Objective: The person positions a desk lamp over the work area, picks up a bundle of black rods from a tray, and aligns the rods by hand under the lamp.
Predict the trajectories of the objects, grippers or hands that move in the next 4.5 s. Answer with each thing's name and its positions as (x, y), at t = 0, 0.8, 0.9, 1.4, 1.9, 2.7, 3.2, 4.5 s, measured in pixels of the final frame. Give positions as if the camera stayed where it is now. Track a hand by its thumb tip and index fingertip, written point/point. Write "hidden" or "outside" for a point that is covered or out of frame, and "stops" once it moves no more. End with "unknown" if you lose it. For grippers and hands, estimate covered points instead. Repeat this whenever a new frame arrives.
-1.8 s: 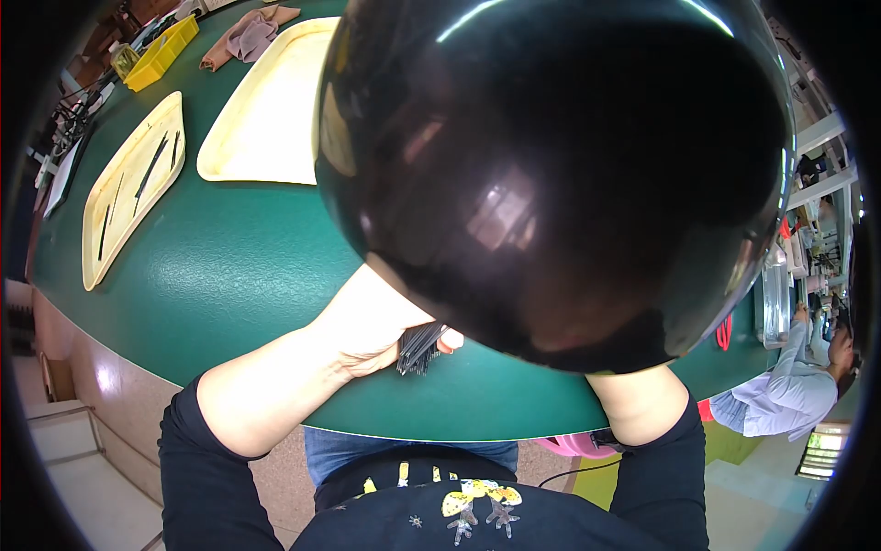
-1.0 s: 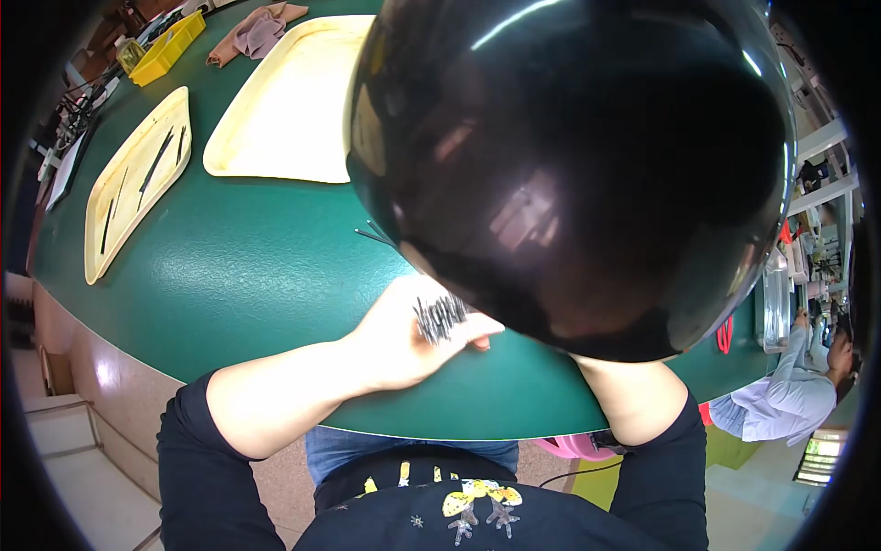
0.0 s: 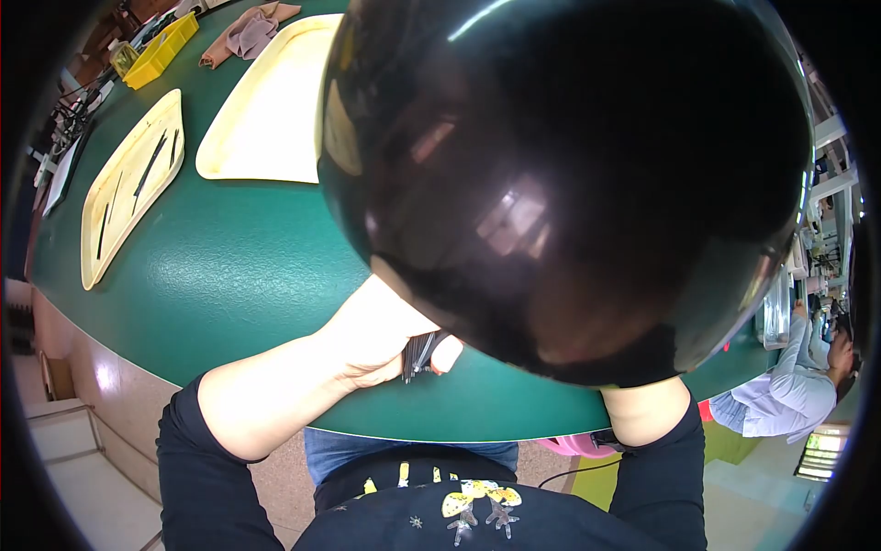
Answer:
bundle of black rods: (421, 351) (408, 336) (407, 335) (404, 319) (398, 298) (412, 333) (420, 342) (405, 336)
left hand: (443, 316)/(465, 273) (436, 302)/(436, 309) (430, 303)/(415, 319) (427, 299)/(382, 318) (448, 292)/(452, 295) (439, 293)/(458, 307) (447, 315)/(455, 300) (445, 294)/(459, 259)
right hand: (491, 317)/(509, 218) (520, 310)/(579, 180) (520, 311)/(559, 184) (514, 318)/(567, 181) (521, 316)/(544, 190) unknown

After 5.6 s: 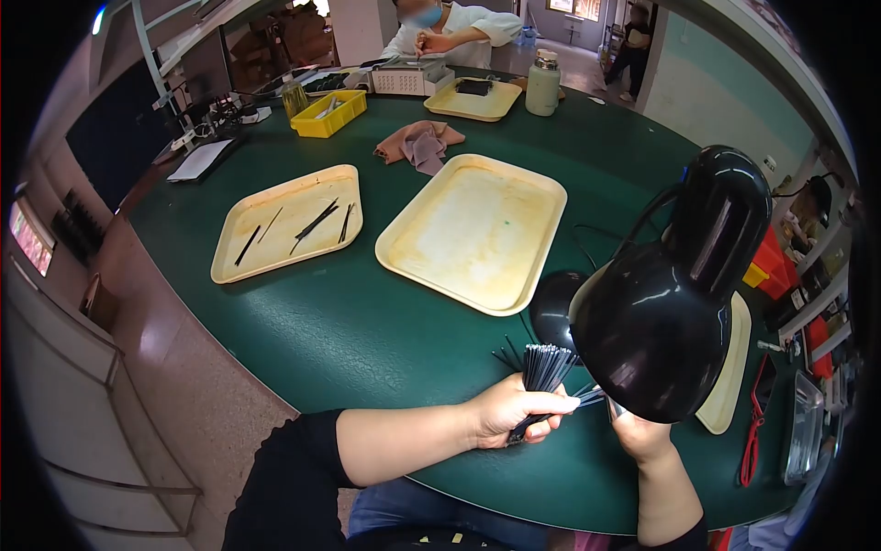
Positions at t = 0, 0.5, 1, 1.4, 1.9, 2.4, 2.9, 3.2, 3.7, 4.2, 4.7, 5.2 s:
bundle of black rods: (540, 384) (522, 427) (519, 423) (518, 425) (533, 442) (532, 439) hidden hidden hidden (527, 390) stops
left hand: (573, 401)/(563, 405) (555, 405)/(563, 404) (550, 409)/(568, 390) (548, 406)/(565, 389) (567, 418)/(583, 400) (566, 428)/(575, 410) (541, 417)/(553, 378) (550, 409)/(560, 377) (559, 405)/(567, 380) (570, 402)/(571, 376) (575, 396)/(572, 364) (569, 401)/(569, 378)
right hand: (613, 390)/(612, 371) (609, 402)/(615, 371) (617, 400)/(616, 389) (610, 403)/(628, 386) (601, 418)/(592, 383) (612, 405)/(613, 388) (612, 400)/(623, 394) (600, 407)/(609, 401) (612, 396)/(611, 385) (609, 394)/(610, 381) (610, 393)/(612, 381) (609, 403)/(617, 411)

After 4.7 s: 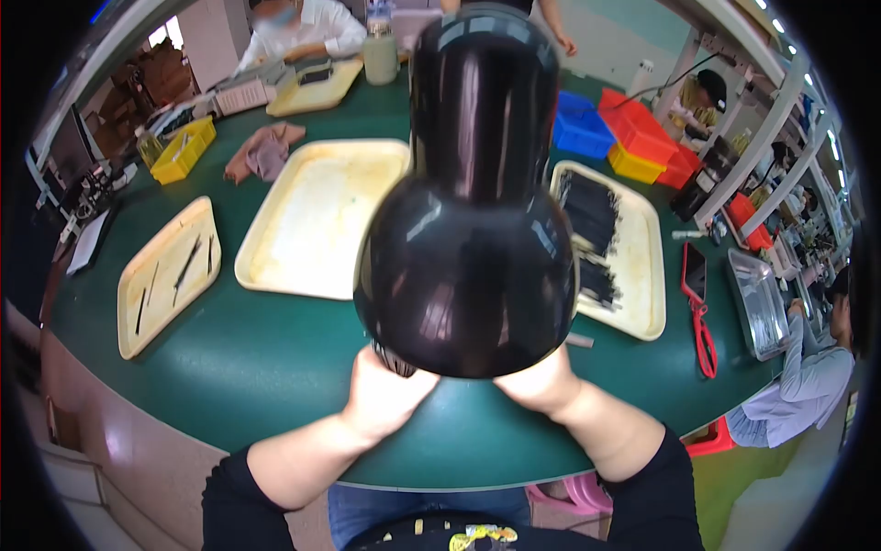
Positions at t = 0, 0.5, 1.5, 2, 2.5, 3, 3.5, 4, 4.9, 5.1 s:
bundle of black rods: (394, 362) (395, 364) (421, 398) (421, 405) (428, 388) (420, 423) (417, 422) (426, 419) stops
left hand: (446, 357)/(435, 324) (444, 364)/(439, 339) (455, 370)/(460, 375) (468, 405)/(468, 416) (471, 396)/(469, 403) (454, 391)/(456, 398) (449, 391)/(456, 400) (454, 389)/(460, 384) (445, 385)/(454, 380) (450, 385)/(459, 370)
right hand: (490, 341)/(487, 328) (498, 350)/(510, 356) (472, 364)/(465, 366) (584, 243)/(603, 214) (510, 349)/(496, 322) (504, 353)/(491, 349) (483, 382)/(464, 325) (498, 342)/(482, 311) (503, 347)/(488, 319) (488, 349)/(464, 326)

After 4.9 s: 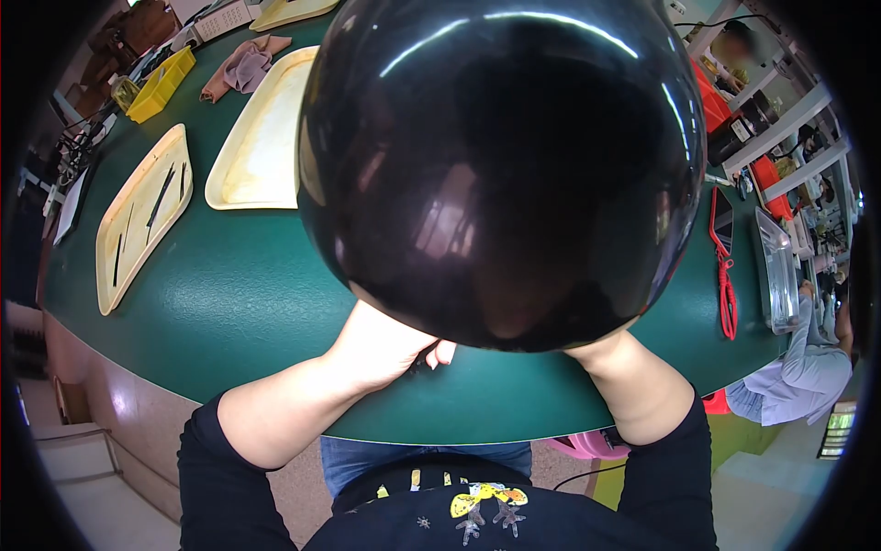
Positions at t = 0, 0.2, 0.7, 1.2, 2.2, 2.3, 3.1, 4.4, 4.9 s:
bundle of black rods: (425, 355) (419, 358) (423, 361) (424, 358) (427, 362) (431, 363) (415, 367) (418, 293) (427, 295)
left hand: (448, 318)/(460, 312) (456, 320)/(467, 301) (453, 328)/(467, 320) (451, 322)/(463, 313) (458, 320)/(473, 305) (465, 322)/(481, 299) (458, 310)/(479, 309) (473, 312)/(464, 326) (477, 320)/(477, 329)
right hand: (526, 274)/(509, 236) (504, 274)/(475, 244) (519, 274)/(489, 256) (520, 259)/(497, 234) (512, 271)/(499, 225) (534, 248)/(522, 196) (486, 309)/(460, 253) (528, 259)/(519, 233) (489, 294)/(488, 278)

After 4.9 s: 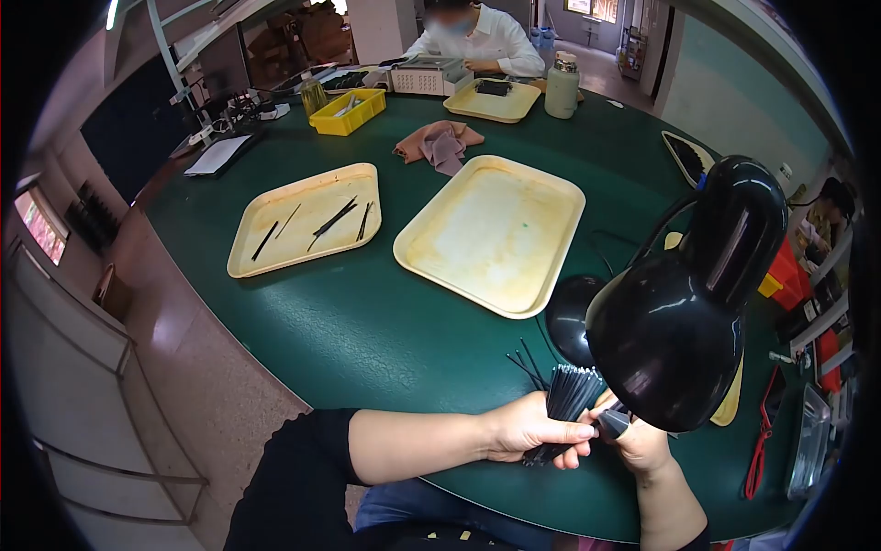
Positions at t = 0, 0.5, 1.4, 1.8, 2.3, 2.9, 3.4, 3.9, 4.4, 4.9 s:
bundle of black rods: (566, 404) (558, 403) hidden hidden (552, 457) (563, 428) (549, 438) (535, 446) (523, 454) (527, 453)
small bunch of black rods: (613, 420) hidden hidden hidden (595, 405) (683, 352) hidden hidden hidden hidden
left hand: (593, 429)/(588, 435) (585, 422)/(582, 433) (584, 435)/(585, 437) (561, 417)/(562, 423) (587, 472)/(578, 472) (596, 444)/(596, 456) (588, 439)/(586, 448) (574, 418)/(575, 436) (558, 432)/(565, 429) (563, 426)/(571, 432)
right hand: (599, 416)/(600, 405) (617, 408)/(624, 366) (633, 411)/(641, 378) (604, 410)/(591, 399) (591, 415)/(602, 408) (688, 355)/(701, 326) (605, 423)/(601, 405) (630, 406)/(629, 403) (623, 413)/(623, 400) (628, 406)/(627, 401)

